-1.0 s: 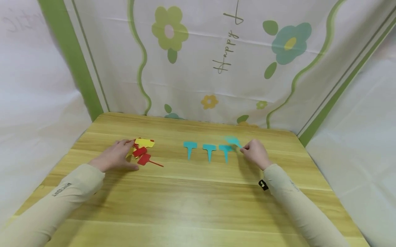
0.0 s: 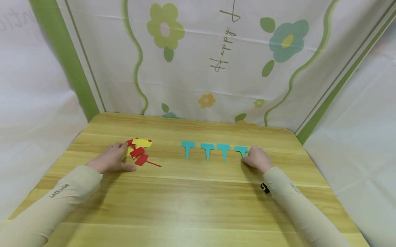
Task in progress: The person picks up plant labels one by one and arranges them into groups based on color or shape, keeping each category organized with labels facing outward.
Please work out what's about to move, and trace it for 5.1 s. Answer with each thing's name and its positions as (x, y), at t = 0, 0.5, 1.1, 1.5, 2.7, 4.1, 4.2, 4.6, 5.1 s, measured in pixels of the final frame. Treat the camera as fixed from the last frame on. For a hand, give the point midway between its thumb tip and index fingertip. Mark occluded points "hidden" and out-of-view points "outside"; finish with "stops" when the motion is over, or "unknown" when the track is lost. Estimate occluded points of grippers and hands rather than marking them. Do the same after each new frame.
left hand: (130, 156) (130, 156) (130, 157) (130, 157) (128, 151) (126, 149) stops

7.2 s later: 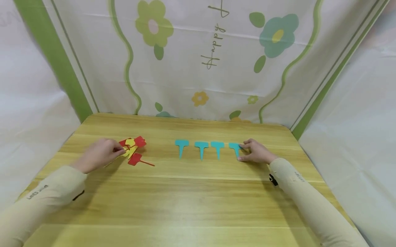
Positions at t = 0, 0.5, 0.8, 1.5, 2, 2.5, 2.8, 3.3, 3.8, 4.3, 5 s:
red plant label: (140, 142) (165, 156) (173, 163) (178, 167) stops
left hand: (122, 155) (149, 175) (161, 181) (173, 182) (175, 183) (176, 182) (167, 175) (147, 164) (144, 167) (124, 173) (120, 175)

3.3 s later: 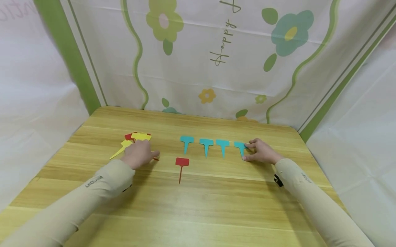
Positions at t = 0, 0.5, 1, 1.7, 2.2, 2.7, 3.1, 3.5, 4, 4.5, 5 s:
left hand: (151, 158) (148, 161) (129, 165) (125, 167) (122, 174) (121, 172) (127, 177) (131, 176) (131, 175) (133, 175) (136, 166)

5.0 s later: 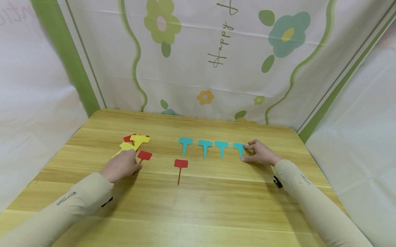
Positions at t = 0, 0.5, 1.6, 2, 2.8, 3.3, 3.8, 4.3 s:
red plant label: (145, 156) (146, 156) (184, 156) (203, 167) (200, 166) stops
left hand: (134, 168) (135, 164) (174, 169) (198, 178) (200, 180) (196, 176) (148, 155) (128, 146)

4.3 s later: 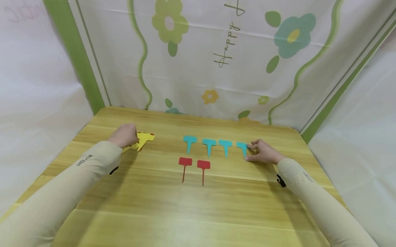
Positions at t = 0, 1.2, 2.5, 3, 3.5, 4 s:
red plant label: hidden hidden hidden (137, 129) (145, 131) (195, 144)

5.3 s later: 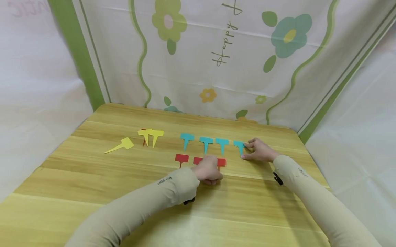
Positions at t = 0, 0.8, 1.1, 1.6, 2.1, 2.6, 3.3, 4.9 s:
left hand: (218, 180) (219, 186) (218, 186) (211, 180) (143, 149) (139, 148) stops

